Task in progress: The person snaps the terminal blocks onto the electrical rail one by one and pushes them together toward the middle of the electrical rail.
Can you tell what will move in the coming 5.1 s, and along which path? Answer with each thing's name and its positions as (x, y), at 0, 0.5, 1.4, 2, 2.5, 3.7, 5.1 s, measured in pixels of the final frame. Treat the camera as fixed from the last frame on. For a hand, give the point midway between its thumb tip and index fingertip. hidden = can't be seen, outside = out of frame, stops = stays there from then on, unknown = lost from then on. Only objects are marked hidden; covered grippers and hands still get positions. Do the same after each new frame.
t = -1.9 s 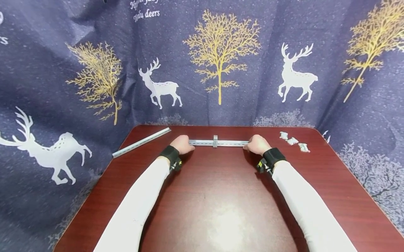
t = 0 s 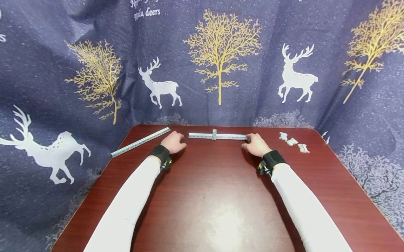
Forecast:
slotted silver metal rail: (143, 141) (143, 141) (144, 141) (145, 143) (148, 145) (172, 154) (193, 162)
left hand: (183, 141) (152, 139) (144, 144) (143, 148) (145, 151) (154, 159) (170, 166)
right hand: (243, 143) (243, 145) (243, 146) (241, 146) (209, 148) (185, 153) (212, 165)

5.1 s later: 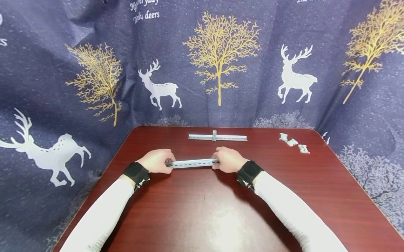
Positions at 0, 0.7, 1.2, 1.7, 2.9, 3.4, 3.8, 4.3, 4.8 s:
slotted silver metal rail: (193, 163) (212, 173) (214, 175) (214, 178) (216, 181) stops
left hand: (170, 168) (183, 177) (184, 178) (183, 180) stops
right hand: (212, 166) (238, 177) (240, 180) (241, 183) (245, 186) (245, 186) (254, 174) (276, 159) (293, 152)

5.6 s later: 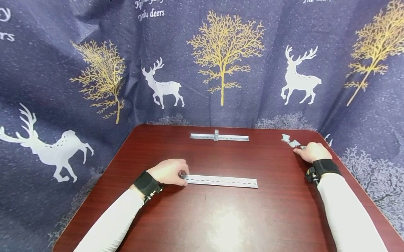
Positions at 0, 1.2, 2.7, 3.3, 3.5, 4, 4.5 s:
small gray terminal block: (303, 148) (301, 148) (232, 152) (215, 166) stops
left hand: (185, 182) (185, 182) (200, 161) (209, 166) (210, 167) stops
right hand: (303, 153) (303, 153) (233, 156) (215, 169) (214, 170) (214, 172) (214, 174)

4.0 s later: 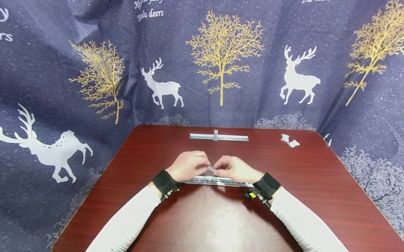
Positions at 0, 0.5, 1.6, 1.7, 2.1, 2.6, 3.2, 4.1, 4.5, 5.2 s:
small gray terminal block: (212, 169) (213, 169) (215, 169) (214, 170) (212, 174) (213, 177) (212, 180) stops
left hand: (208, 168) (210, 169) (202, 184) stops
right hand: (213, 172) (213, 174) (220, 173) (219, 173) (214, 171) (213, 173) (212, 176) (212, 179) stops

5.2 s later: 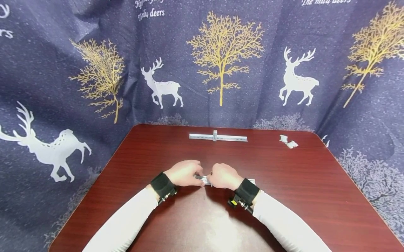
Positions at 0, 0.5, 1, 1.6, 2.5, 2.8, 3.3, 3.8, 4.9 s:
right hand: (211, 181) (211, 181) (211, 182) (213, 177) (267, 151) (284, 150) (293, 150) (293, 148) (292, 151)

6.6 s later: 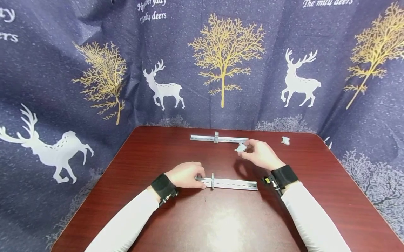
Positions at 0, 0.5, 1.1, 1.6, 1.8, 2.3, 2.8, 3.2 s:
small gray terminal block: (241, 148) (232, 153) (221, 163) (215, 169) (214, 171) (212, 168) (214, 169) (218, 168)
left hand: (203, 185) (204, 184) (205, 167) (210, 166) stops
right hand: (241, 150) (231, 156) (221, 166) (215, 172) (214, 173) (213, 169) (216, 173) (220, 170)

